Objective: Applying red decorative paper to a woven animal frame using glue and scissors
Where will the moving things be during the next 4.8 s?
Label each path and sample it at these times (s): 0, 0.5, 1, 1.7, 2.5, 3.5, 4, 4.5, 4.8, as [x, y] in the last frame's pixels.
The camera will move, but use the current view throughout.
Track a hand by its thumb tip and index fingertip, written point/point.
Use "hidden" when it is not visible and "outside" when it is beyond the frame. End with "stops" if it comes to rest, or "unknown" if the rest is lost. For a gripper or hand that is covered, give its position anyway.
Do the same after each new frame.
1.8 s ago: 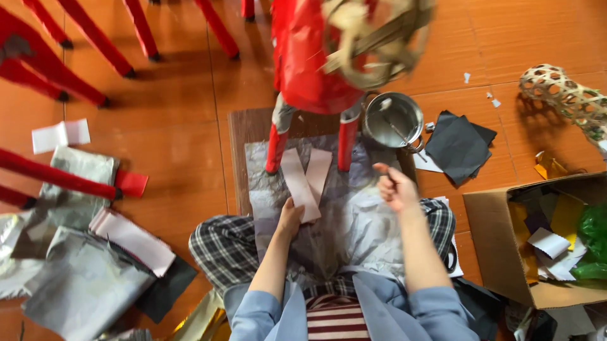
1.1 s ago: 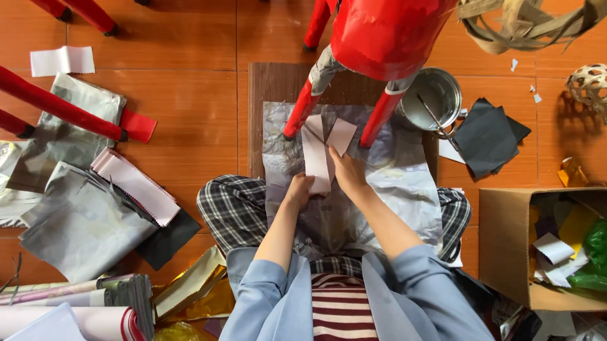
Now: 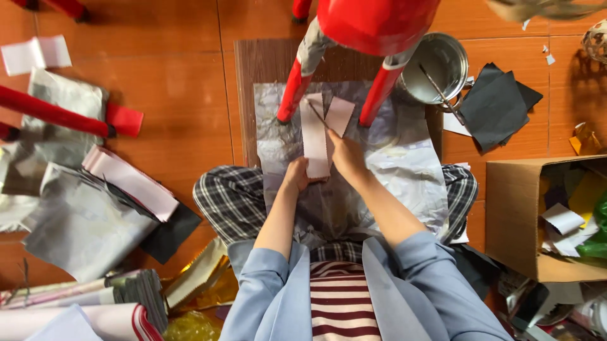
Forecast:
red paper horse with bare woven bamboo head: [375, 21] [375, 21] [375, 21] [375, 21] [375, 21] outside [340, 101] [334, 118] [343, 117]
red paper strip with white backing: [314, 135] [315, 137] [315, 137] [335, 139] [400, 7] [407, 12] [350, 199] [344, 213] [355, 211]
thin glue brush: [319, 116] [332, 129] [341, 144] [423, 93] hidden hidden [452, 92] stops
left hand: [310, 158]/[313, 155] [311, 159]/[314, 157] [311, 160]/[314, 157] [327, 141]/[331, 115] [422, 30]/outside [315, 57]/[363, 64] [324, 226]/[333, 197] [310, 216]/[322, 210] [337, 211]/[330, 194]
right hand: [339, 146]/[329, 130] [353, 156]/[341, 143] [368, 171]/[361, 160] [414, 100]/[416, 111] outside [537, 13]/[442, 14] [384, 223]/[370, 192] [381, 235]/[375, 222] [379, 226]/[371, 196]

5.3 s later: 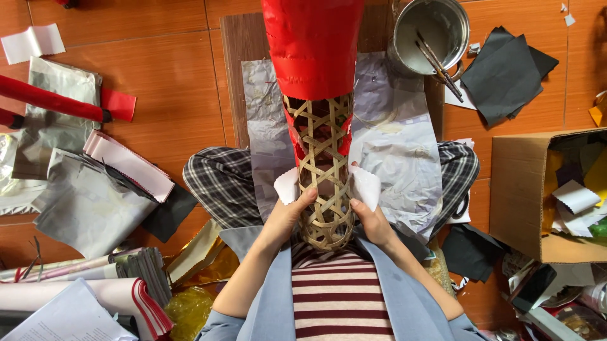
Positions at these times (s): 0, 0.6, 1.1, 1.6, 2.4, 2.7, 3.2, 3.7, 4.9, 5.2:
red paper horse with bare woven bamboo head: [316, 95] [318, 94] [321, 92] [318, 86] [331, 34] [331, 32] [329, 31] [326, 24] outside outside
red paper strip with white backing: [327, 187] [324, 176] [303, 172] [298, 168] [322, 132] [321, 121] [323, 120] [312, 118] hidden hidden
left hand: [332, 179]/[318, 165] [329, 181]/[294, 146] [328, 179]/[296, 136] [322, 177]/[295, 134] [311, 163]/[305, 129] [322, 133]/[310, 98] [310, 97]/[314, 81] [309, 48]/[315, 37] [294, 77]/[278, 54] [291, 69]/[272, 41]
right hand: [349, 199]/[342, 175] [345, 186]/[352, 152] [345, 196]/[350, 154] [344, 189]/[351, 152] [377, 145]/[389, 114] [380, 142]/[393, 114] [378, 138]/[387, 110] [368, 117]/[371, 99] [350, 89]/[369, 53] [351, 58]/[365, 36]

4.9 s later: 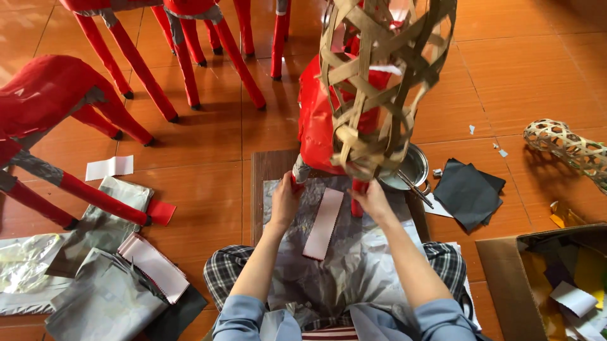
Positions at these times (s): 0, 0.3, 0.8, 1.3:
red paper horse with bare woven bamboo head: [341, 109] [328, 103] [329, 109] [329, 109]
thin glue brush: [414, 188] [414, 188] [405, 177] [387, 188]
left hand: [304, 188]/[293, 173] [302, 183]/[290, 165] [301, 228]/[291, 225] [315, 240]/[308, 239]
right hand: [346, 196]/[357, 172] [345, 175]/[353, 162] [402, 194]/[407, 188] [392, 209]/[391, 204]

